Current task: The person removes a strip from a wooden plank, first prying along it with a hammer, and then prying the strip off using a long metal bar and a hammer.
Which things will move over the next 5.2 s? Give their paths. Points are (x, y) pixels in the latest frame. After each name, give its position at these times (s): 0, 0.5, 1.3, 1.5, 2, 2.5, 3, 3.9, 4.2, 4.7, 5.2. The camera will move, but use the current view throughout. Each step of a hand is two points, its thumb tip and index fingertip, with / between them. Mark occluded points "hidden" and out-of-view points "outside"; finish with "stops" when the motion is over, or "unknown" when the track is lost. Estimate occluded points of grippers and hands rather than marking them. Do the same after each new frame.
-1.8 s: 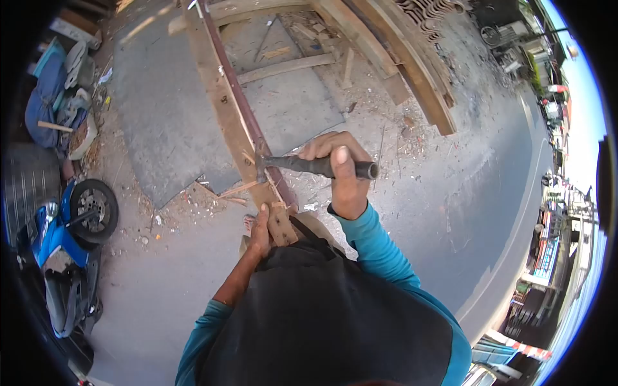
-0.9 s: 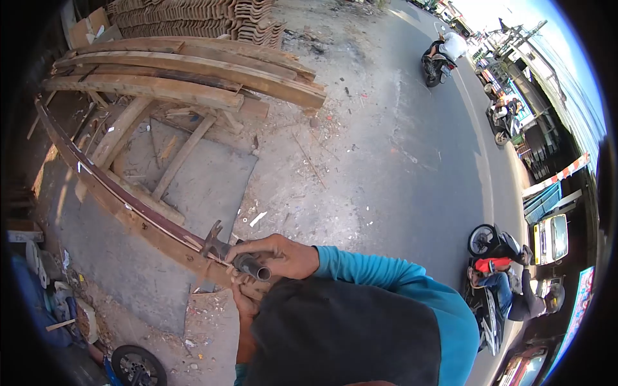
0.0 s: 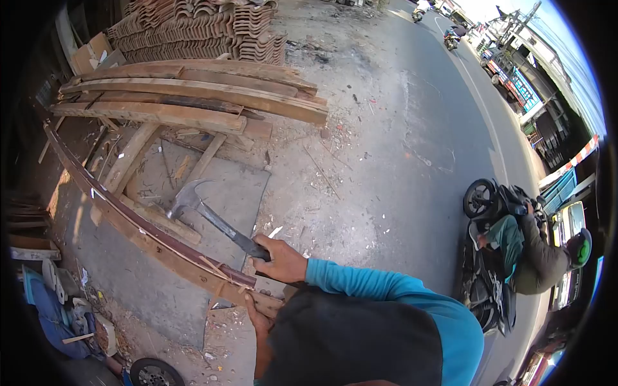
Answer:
claw hammer: (230, 233) (217, 247) (209, 243) (213, 241) (207, 232) (200, 233) (208, 240) (206, 238) (205, 253) (221, 277) (207, 234)
long wooden plank with maroon strip: (130, 227) (137, 234) (160, 254) (163, 254) (165, 258) (168, 260) (166, 261) (170, 261) (171, 262) (165, 262) (159, 260)
thin splintered wood scrap: (214, 267) (214, 267) (214, 267) (214, 267) (214, 267) (214, 267) (214, 267) (214, 267) (214, 267) (218, 270) (209, 246)
left hand: (245, 297)/(260, 291) (255, 285)/(231, 291) (254, 293)/(230, 298) (254, 293)/(231, 299) (257, 295)/(233, 304) (255, 297)/(233, 302) (254, 298)/(230, 304) stops
right hand: (251, 266)/(251, 245) (234, 269)/(239, 259) (221, 249)/(226, 243) (225, 245)/(226, 238) (219, 234)/(215, 223) (208, 240)/(212, 235) (219, 244)/(222, 237) (221, 244)/(222, 236) (212, 267)/(216, 258) (230, 284)/(234, 279) (214, 247)/(221, 248)

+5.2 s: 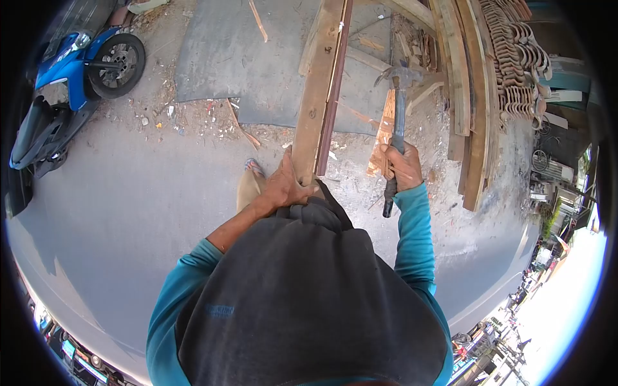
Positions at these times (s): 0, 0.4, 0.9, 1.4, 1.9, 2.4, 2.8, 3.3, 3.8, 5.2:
claw hammer: (399, 133) (366, 140) (365, 119) (368, 124) (364, 148) (362, 124) (362, 92) (358, 92) (375, 88) (369, 116)
thin splintered wood scrap: (383, 135) (357, 141) hidden hidden hidden hidden hidden hidden hidden hidden
left hand: (316, 189)/(286, 148) (313, 187)/(288, 148) (316, 176)/(285, 143) (311, 84)/(313, 88) (318, 83)/(324, 87) (316, 82)/(327, 86) (314, 77)/(324, 83) (315, 76)/(323, 81) (313, 79)/(322, 87) (285, 150)/(303, 158)
right hand: (386, 144)/(383, 149) (364, 156)/(372, 164) (359, 127)/(363, 134) (364, 135)/(366, 140) (358, 160)/(358, 167) (357, 133)/(356, 140) (353, 97)/(357, 105) (350, 98)/(355, 104) (355, 93)/(360, 100) (356, 125)/(358, 133)

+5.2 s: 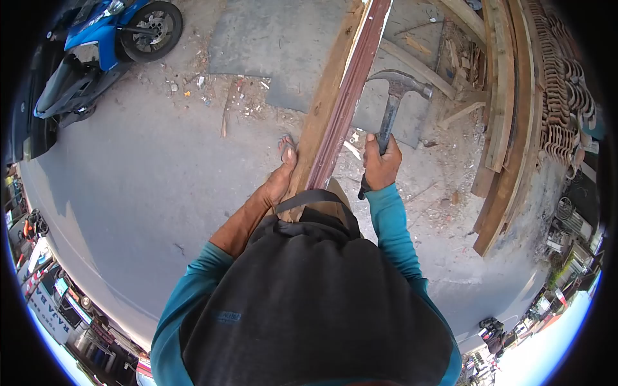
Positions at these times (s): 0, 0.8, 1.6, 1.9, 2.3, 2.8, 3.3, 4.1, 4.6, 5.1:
claw hammer: (386, 127) (380, 128) (346, 109) (344, 112) (348, 114) (356, 101) (343, 108) (390, 84) (390, 84) (370, 100)
long wooden plank with maroon strip: (350, 63) (357, 29) (340, 48) (340, 48) (332, 48) stops
left hand: (287, 148)/(309, 158) (310, 158)/(331, 167) (289, 160)/(307, 167) (312, 186)/(303, 179) (305, 186)/(307, 186) (311, 183)/(305, 179) (310, 186)/(303, 174) (311, 189)/(302, 174) (310, 187)/(299, 165) (308, 185)/(300, 167)
right hand: (369, 136)/(371, 145) (369, 136)/(369, 148) (340, 125)/(352, 125) (339, 126)/(350, 125) (340, 122)/(348, 121) (345, 113)/(356, 116) (348, 121)/(359, 129) (378, 91)/(375, 103) (375, 94)/(368, 110) (355, 116)/(361, 120)

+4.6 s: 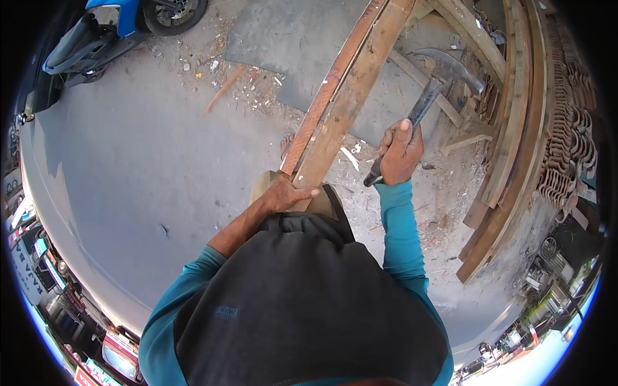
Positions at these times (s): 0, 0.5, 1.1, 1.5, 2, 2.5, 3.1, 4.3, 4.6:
claw hammer: (415, 114) (393, 124) (357, 129) (388, 127) (371, 124) (382, 124) (392, 144) (387, 191) (389, 193)
long wooden plank with maroon strip: (361, 58) (361, 60) (363, 55) (364, 55) (366, 53) (367, 56) (383, 70) (390, 78) (398, 71)
left hand: (316, 195)/(306, 171) (314, 193)/(307, 173) (318, 195)/(307, 169) (314, 191)/(304, 181) (314, 191)/(304, 182) (319, 191)/(306, 173) (308, 207)/(311, 164) (380, 107)/(377, 95) (389, 103)/(384, 87)
right hand: (400, 120)/(388, 133) (376, 137)/(379, 141) (360, 138)/(369, 142) (378, 136)/(375, 139) (359, 134)/(368, 140) (367, 135)/(368, 147) (380, 148)/(373, 158) (379, 202)/(374, 207) (381, 204)/(377, 208)

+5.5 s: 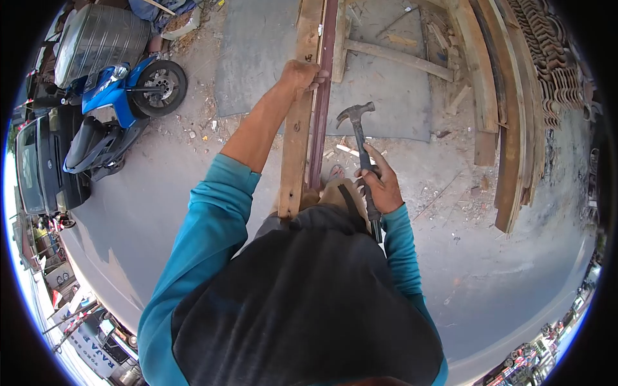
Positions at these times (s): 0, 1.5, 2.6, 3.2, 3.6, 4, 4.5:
claw hammer: (365, 162) (363, 111) (369, 113) (375, 113) stops
long wooden plank with maroon strip: (314, 58) (306, 46) (317, 30) (321, 33) (321, 37) (319, 38) (316, 42)
left hand: (319, 66)/(323, 70) (292, 75)/(289, 73) (318, 87)/(313, 84) (319, 85)/(315, 90) (321, 87)/(314, 88) (317, 91)/(311, 91) (314, 126)/(281, 119)
right hand: (363, 171)/(367, 146) (374, 104)/(357, 113) (377, 108)/(356, 111) (378, 109)/(355, 109) (378, 111)/(356, 115) (375, 110)/(358, 113) (373, 110)/(352, 111)

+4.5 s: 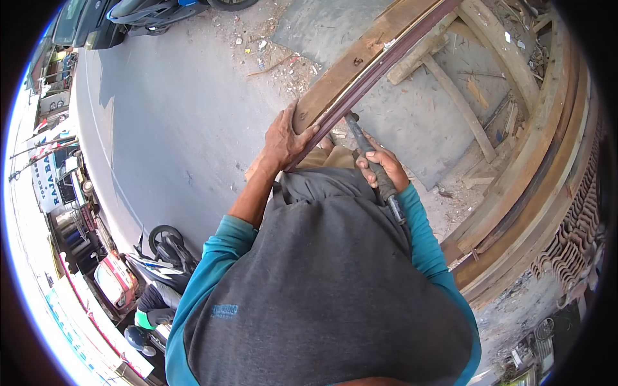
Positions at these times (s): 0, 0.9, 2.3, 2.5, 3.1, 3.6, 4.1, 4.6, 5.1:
claw hammer: (373, 159) (368, 152) (376, 137) (376, 137) (371, 148) (372, 152) stops
long wooden plank with maroon strip: (377, 53) (369, 50) (360, 52) (359, 51) (365, 48) (373, 47) (376, 49) stops
left hand: (316, 128)/(294, 101) (313, 127)/(292, 100) (313, 127)/(292, 103) (312, 127)/(291, 102) (311, 126)/(292, 99) (320, 113)/(320, 101) (324, 108)/(327, 98) stops
right hand: (371, 155)/(358, 138) (363, 148)/(356, 134) (376, 135)/(365, 127) (379, 135)/(364, 128) (378, 149)/(361, 143) (378, 154)/(362, 147) (377, 154)/(360, 145) (373, 156)/(361, 139) (371, 155)/(360, 138)

